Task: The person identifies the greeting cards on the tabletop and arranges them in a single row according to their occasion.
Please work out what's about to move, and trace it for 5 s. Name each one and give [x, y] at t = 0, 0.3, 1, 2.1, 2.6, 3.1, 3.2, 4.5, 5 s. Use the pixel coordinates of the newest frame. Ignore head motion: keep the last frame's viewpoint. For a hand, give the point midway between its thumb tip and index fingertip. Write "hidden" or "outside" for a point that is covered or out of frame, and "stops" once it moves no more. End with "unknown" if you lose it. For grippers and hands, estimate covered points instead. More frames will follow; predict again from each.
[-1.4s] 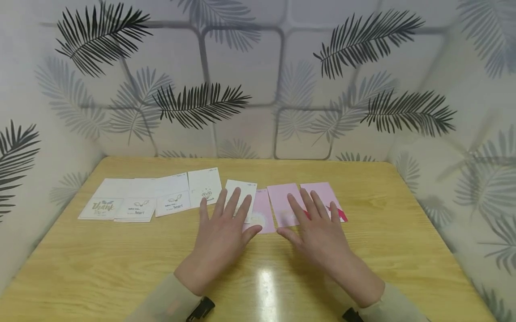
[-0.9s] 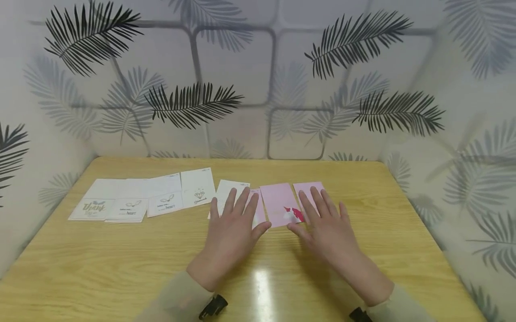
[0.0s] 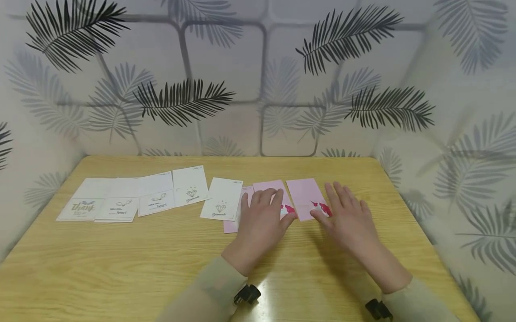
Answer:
left hand: [287, 200] [295, 200] [301, 204] [299, 209] stops
right hand: [316, 196] [322, 195] [327, 197] [323, 205] [323, 206] [323, 206] [322, 206] [325, 201] [326, 200]

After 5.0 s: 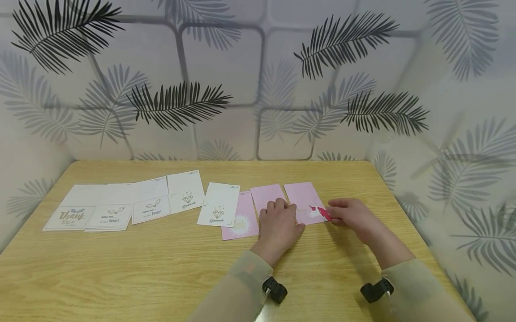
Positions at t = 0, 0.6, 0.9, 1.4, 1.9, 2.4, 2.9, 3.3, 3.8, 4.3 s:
pink unicorn greeting card: [306, 203] [307, 203] [307, 201] [317, 195] [336, 194] [350, 195] [358, 196] stops
left hand: [297, 216] [298, 213] [298, 211] [302, 208] [319, 204] [335, 202] [345, 204] [348, 208] [351, 210] [352, 211]
right hand: [324, 204] [323, 202] [321, 202] [330, 199] [346, 200] [361, 199] [370, 199] stops

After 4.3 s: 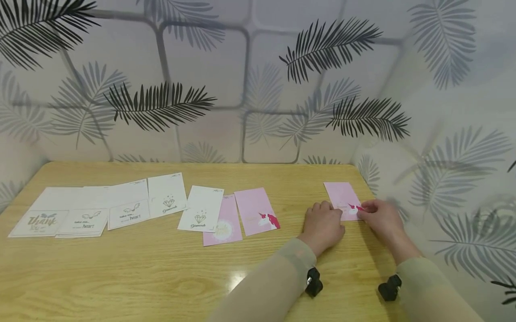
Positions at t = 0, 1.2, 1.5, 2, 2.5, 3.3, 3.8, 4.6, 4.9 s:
pink unicorn greeting card: [256, 211] [256, 211] [256, 211] [256, 211] [256, 211] [256, 211] [256, 211] [246, 221] [245, 222]
left hand: [336, 214] [325, 204] [309, 200] [276, 201] [252, 208] [248, 216] stops
right hand: [354, 206] [349, 199] [338, 197] [311, 196] [289, 204] [278, 210] [275, 213] stops

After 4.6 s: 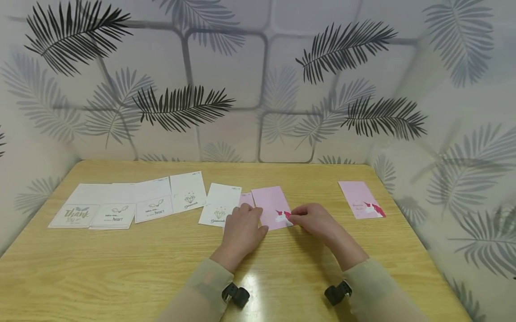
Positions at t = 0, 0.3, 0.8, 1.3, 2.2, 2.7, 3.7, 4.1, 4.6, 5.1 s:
pink unicorn greeting card: [272, 207] [272, 209] [272, 209] [271, 208] [287, 197] [305, 196] [332, 197] stops
left hand: [265, 215] [265, 215] [265, 215] [265, 214] [274, 208] [290, 209] [317, 203] [319, 205] stops
right hand: [288, 213] [290, 210] [292, 206] [290, 207] [302, 200] [318, 201] [344, 203] [345, 204] [344, 205] [342, 208]

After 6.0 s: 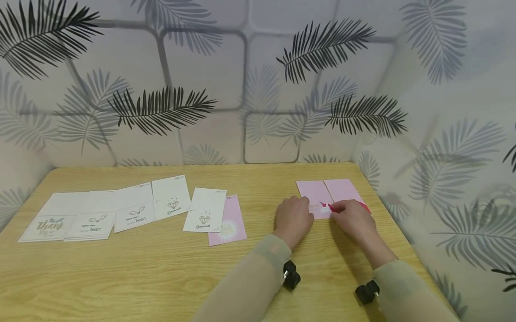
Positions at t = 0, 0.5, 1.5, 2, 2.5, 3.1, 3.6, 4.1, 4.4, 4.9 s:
pink greeting card with white circle: [231, 222] [231, 222] [231, 222] [231, 222] [231, 222] [231, 222] [227, 220] [226, 219] [227, 219] [240, 215]
left hand: [305, 207] [299, 198] [234, 203] [216, 214] stops
right hand: [327, 207] [321, 201] [271, 205] [257, 209] [249, 212] [249, 213] [248, 212] [244, 212] [245, 213] [259, 211]

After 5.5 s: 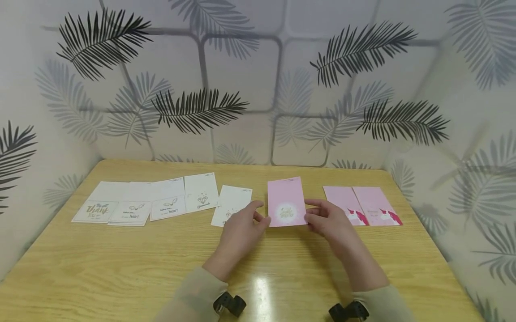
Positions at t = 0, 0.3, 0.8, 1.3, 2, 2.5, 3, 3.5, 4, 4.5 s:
pink greeting card with white circle: [287, 202] [297, 201] [308, 200] [313, 201] [314, 204] stops
left hand: [267, 208] [278, 207] [292, 206] [299, 208] [301, 209] stops
right hand: [302, 205] [311, 204] [323, 204] [328, 207] [327, 212] [327, 212] [326, 210] [322, 213] stops

